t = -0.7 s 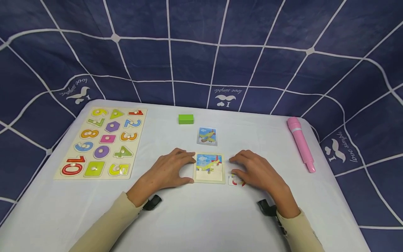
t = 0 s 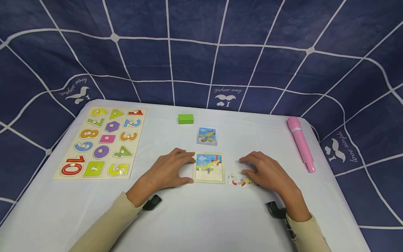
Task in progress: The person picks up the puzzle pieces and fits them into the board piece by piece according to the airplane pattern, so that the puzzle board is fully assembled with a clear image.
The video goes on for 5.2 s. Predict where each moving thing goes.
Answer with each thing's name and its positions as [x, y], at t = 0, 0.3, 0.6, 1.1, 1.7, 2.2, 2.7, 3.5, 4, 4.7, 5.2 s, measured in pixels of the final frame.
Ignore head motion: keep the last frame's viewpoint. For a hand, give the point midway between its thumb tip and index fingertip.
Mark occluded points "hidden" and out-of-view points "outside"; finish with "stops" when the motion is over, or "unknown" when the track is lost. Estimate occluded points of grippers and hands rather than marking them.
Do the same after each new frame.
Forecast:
blue and yellow jigsaw piece: [258, 172] [258, 172] [258, 172] [258, 172] [257, 172] [254, 168] [248, 166] [234, 164] [226, 163] [219, 166] [218, 168]
right hand: [241, 169] [245, 169] [249, 170] [257, 172] [259, 173] [257, 172] [250, 169] [235, 168] [226, 165] [219, 170] [218, 172]

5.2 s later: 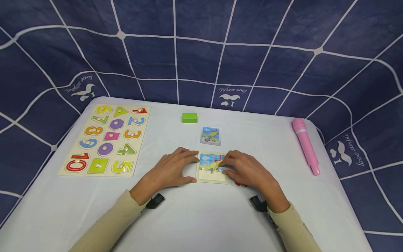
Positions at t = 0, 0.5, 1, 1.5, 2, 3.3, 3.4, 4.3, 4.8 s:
white jigsaw piece with red mark: [236, 183] [236, 183] [236, 183] [236, 183] [235, 180] [231, 177] [229, 177] [212, 172] [206, 175]
right hand: [221, 172] [221, 173] [226, 172] [233, 176] [233, 183] [229, 179] [227, 179] [209, 175] [203, 177]

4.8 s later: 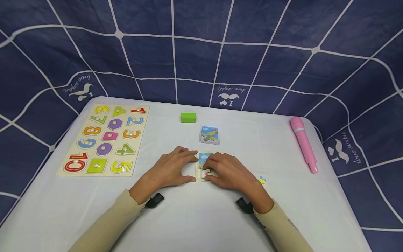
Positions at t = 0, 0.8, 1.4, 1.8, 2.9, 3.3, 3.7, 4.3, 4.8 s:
right hand: [202, 176] [199, 176] [201, 177] [205, 176] [242, 173] [247, 178] [248, 184] stops

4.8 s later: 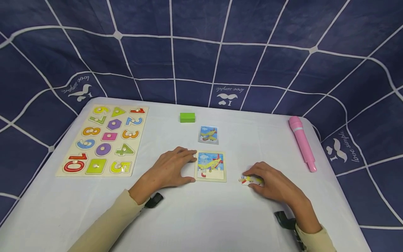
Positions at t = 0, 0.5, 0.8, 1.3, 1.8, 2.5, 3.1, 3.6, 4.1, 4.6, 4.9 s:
red, yellow and white jigsaw piece: [246, 180] [239, 177] [236, 175] [229, 173] [220, 173] [212, 174] stops
right hand: [247, 183] [241, 180] [237, 179] [229, 177] [220, 177] [210, 178] [209, 179] [209, 180] [219, 175] [231, 174] [239, 176]

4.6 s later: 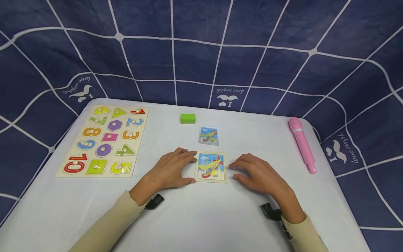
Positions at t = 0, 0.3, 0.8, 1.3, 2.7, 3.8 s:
white and yellow jigsaw piece: [261, 181] [261, 181] [261, 181] [261, 181] [256, 180] [233, 174]
right hand: [231, 175] [239, 176] [248, 179] [256, 184] [255, 184] [232, 178]

